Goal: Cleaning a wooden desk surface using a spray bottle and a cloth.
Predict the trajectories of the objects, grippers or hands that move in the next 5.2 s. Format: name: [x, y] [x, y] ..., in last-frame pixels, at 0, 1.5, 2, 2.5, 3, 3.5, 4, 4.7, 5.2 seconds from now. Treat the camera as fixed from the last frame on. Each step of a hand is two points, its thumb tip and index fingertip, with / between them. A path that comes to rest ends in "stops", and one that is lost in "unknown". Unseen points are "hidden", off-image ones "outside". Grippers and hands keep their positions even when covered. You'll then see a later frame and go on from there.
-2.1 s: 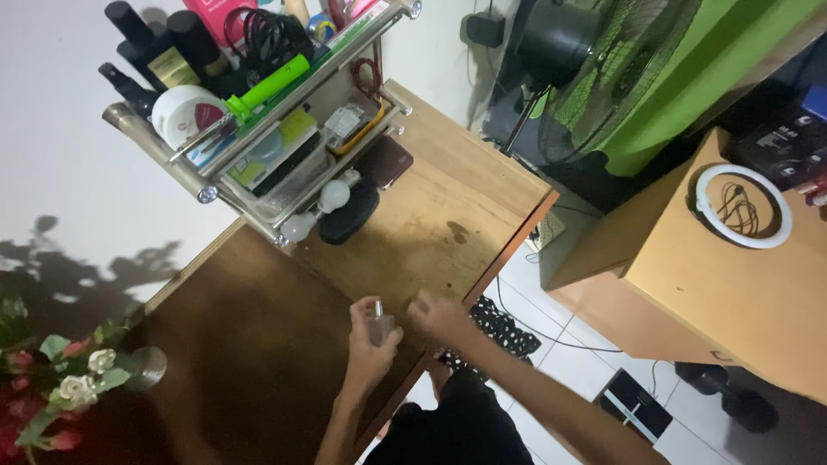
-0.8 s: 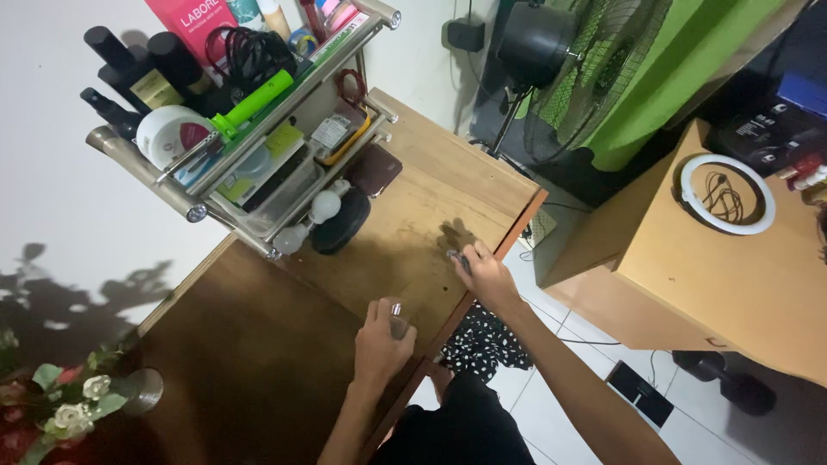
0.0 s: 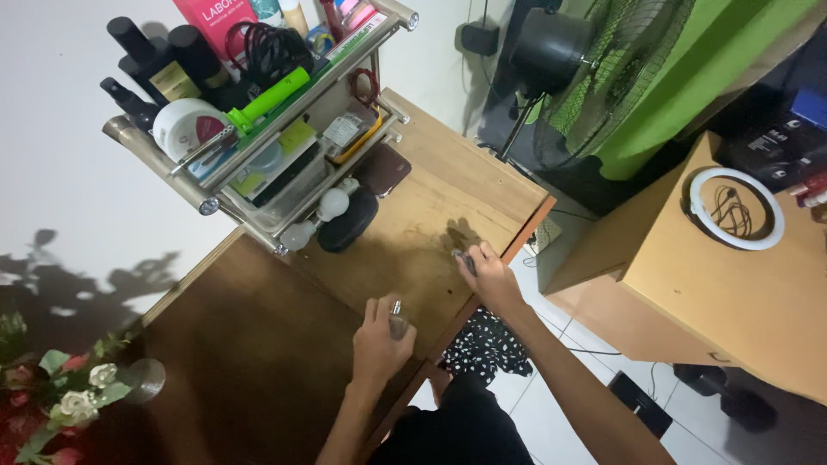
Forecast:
small clear spray bottle: [397, 324] [363, 309] [348, 298] [343, 285] [348, 297] [367, 323] [372, 323] stops
left hand: [410, 327]/[397, 299] [378, 308]/[358, 286] [361, 295]/[339, 271] [356, 283]/[334, 262] [362, 292]/[341, 271] [382, 323]/[364, 295] [386, 323]/[370, 293] stops
right hand: [458, 262]/[471, 260] [452, 262]/[465, 259] [450, 258]/[462, 256] [450, 255]/[461, 252] [409, 300]/[416, 293] [433, 280]/[442, 272] [403, 338]/[405, 329] [426, 303]/[430, 292] [453, 265]/[466, 265]

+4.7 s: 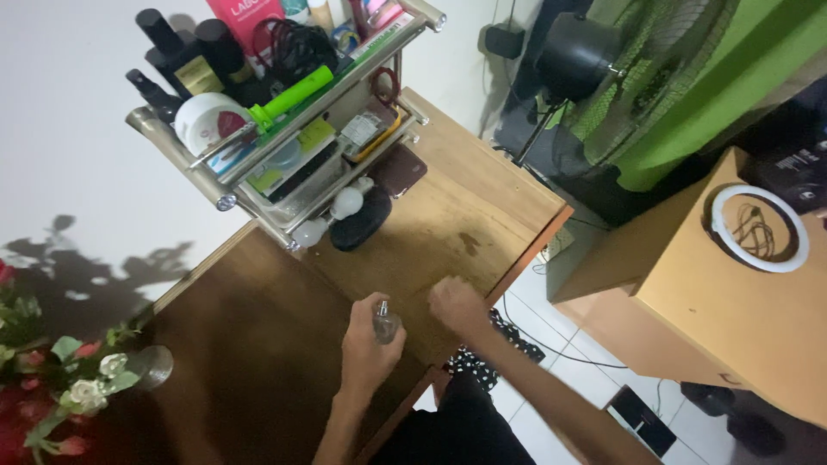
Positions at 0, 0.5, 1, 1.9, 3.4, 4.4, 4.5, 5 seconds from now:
small clear spray bottle: [384, 324] [384, 322] [369, 313] [356, 297] [334, 290] [323, 324] [324, 323] [314, 334]
left hand: [398, 325]/[381, 295] [400, 322]/[383, 294] [387, 313]/[366, 285] [370, 297]/[349, 270] [351, 288]/[328, 263] [342, 324]/[315, 294] [342, 323]/[319, 295] [334, 330]/[310, 306]
right hand: [434, 305]/[439, 294] [464, 269]/[477, 270] [373, 366]/[364, 358] [376, 322]/[378, 318] [374, 258]/[377, 262] [332, 318]/[328, 312] [327, 321]/[327, 315] [384, 253]/[392, 249]

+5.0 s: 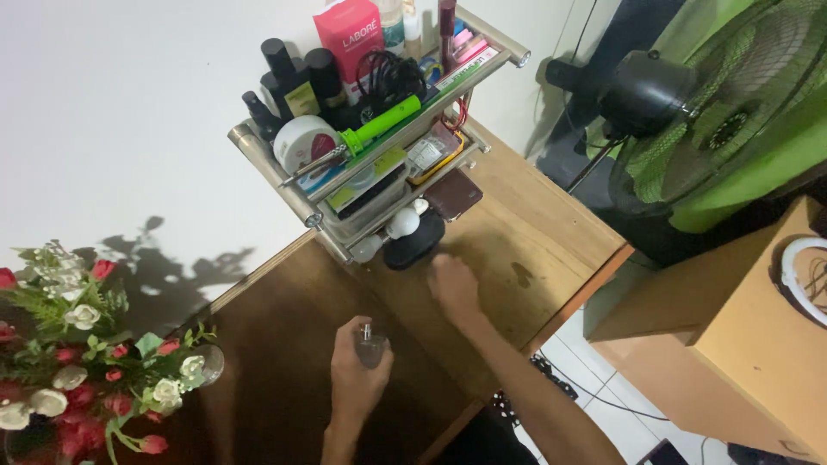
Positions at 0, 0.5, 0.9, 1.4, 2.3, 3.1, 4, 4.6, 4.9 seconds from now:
small clear spray bottle: [368, 347] [379, 349] [384, 345] [418, 327] [447, 292] [464, 243] [466, 238] [489, 255] [492, 268]
small grey cloth: hidden hidden hidden hidden [492, 280] [567, 248] [562, 243] [574, 241] [574, 245]
left hand: [387, 345]/[365, 319] [397, 348]/[375, 319] [403, 345]/[381, 317] [436, 327]/[415, 300] [463, 290]/[440, 266] [473, 244]/[458, 221] [476, 238]/[462, 214] [501, 259]/[492, 236] [504, 275]/[492, 249]
right hand: [430, 272]/[438, 268] [434, 293]/[438, 294] [434, 303]/[438, 305] [458, 305]/[467, 302] [486, 275]/[496, 268] [555, 241]/[568, 246] [551, 235]/[564, 240] [562, 232]/[574, 238] [561, 236]/[574, 240]

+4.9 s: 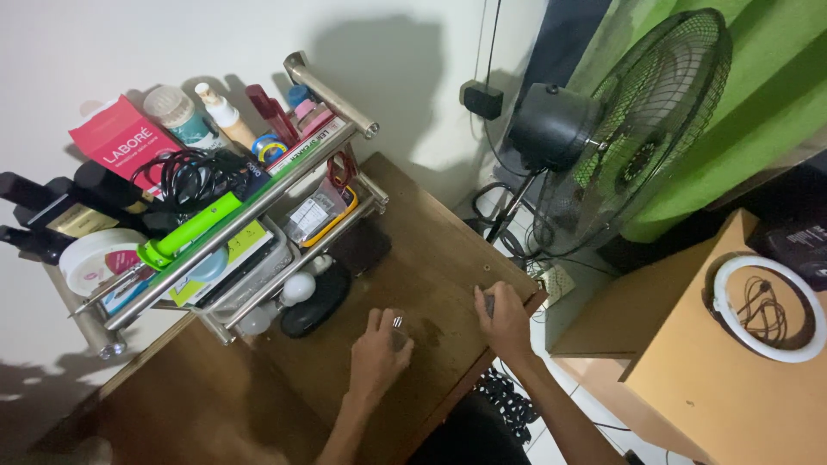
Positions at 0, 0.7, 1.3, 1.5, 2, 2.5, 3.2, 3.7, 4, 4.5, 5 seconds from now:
small clear spray bottle: [399, 336] [396, 361] [405, 381] [410, 355] [415, 355] [377, 341] [371, 359] [356, 373] [357, 377] [350, 374] [352, 365]
small grey cloth: [488, 304] [480, 315] [478, 333] [489, 324] [497, 316] [489, 312] [468, 314] [453, 316] [445, 317] hidden hidden
left hand: [412, 342]/[399, 314] [408, 365]/[399, 335] [415, 382]/[405, 357] [420, 363]/[410, 334] [426, 364]/[420, 336] [389, 345]/[377, 320] [385, 361]/[370, 331] [372, 374]/[352, 344] [372, 373]/[354, 347] [367, 374]/[345, 345] [369, 362]/[347, 337]
right hand: [475, 294]/[489, 298] [467, 305]/[481, 311] [466, 319]/[480, 326] [474, 311]/[489, 317] [484, 303]/[497, 310] [476, 300]/[489, 308] [409, 370]/[409, 361] [431, 337]/[447, 333] [438, 311]/[454, 309] [369, 387]/[372, 379] [424, 282]/[438, 272]

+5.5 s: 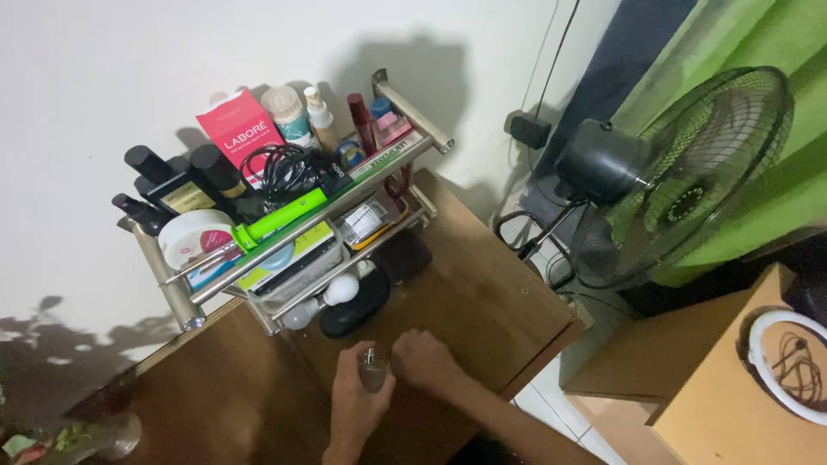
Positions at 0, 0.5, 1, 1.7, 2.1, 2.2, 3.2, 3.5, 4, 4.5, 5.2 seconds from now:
small clear spray bottle: [371, 371] [371, 370] [370, 370] [365, 369] [378, 350] [380, 342] [395, 329] [386, 344] [352, 370] [351, 376] [329, 380]
small grey cloth: hidden hidden hidden hidden [435, 317] [451, 310] [483, 301] [453, 283] [428, 295] [384, 336] [435, 301]
left hand: [388, 373]/[369, 344] [387, 368]/[368, 343] [387, 371]/[367, 343] [383, 372]/[362, 344] [388, 353]/[376, 325] [386, 341]/[377, 316] [405, 331]/[393, 308] [398, 347]/[381, 317] [368, 368]/[346, 344] [367, 374]/[343, 350] [348, 373]/[318, 355]
right hand: [401, 362]/[405, 359] [434, 295]/[442, 302] [401, 321]/[408, 324] [365, 373]/[360, 362] [429, 313]/[438, 315] [445, 304]/[456, 309] [474, 292]/[484, 298] [448, 279]/[458, 279] [429, 299]/[432, 280] [383, 338]/[382, 321] [432, 305]/[435, 284]

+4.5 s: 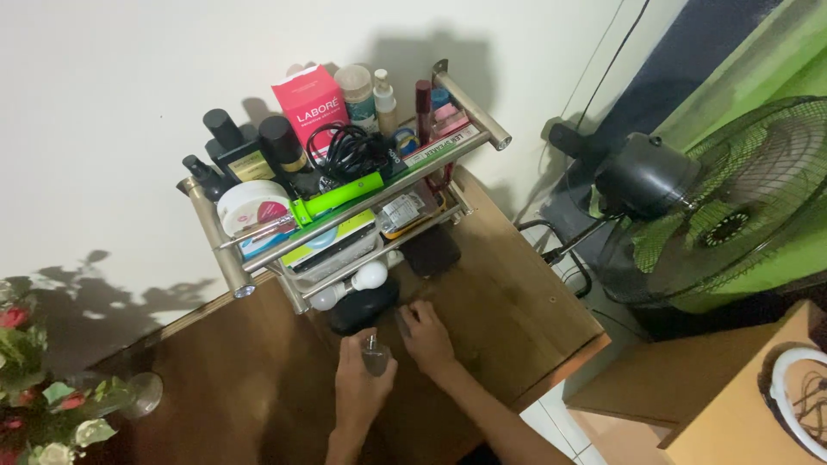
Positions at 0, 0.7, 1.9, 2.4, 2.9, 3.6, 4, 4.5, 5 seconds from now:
small clear spray bottle: [375, 357] [352, 359] [361, 368] [356, 370] [365, 373] [407, 365] [409, 364] [446, 349] [514, 330]
small grey cloth: [404, 323] [458, 294] [452, 300] hidden hidden [496, 311] [494, 312] [491, 314] [588, 264]
left hand: [390, 357]/[370, 330] [371, 354]/[343, 332] [378, 366]/[353, 341] [377, 368]/[353, 344] [385, 369]/[361, 346] [426, 364]/[406, 336] [427, 363]/[410, 337] [462, 351]/[444, 324] [525, 337]/[517, 307]
right hand: [404, 325]/[404, 308] [455, 298]/[460, 278] [451, 304]/[453, 285] [383, 360]/[377, 343] [448, 316]/[449, 302] [494, 305]/[505, 302] [422, 380]/[423, 368] [487, 313]/[497, 309] [578, 256]/[583, 251]

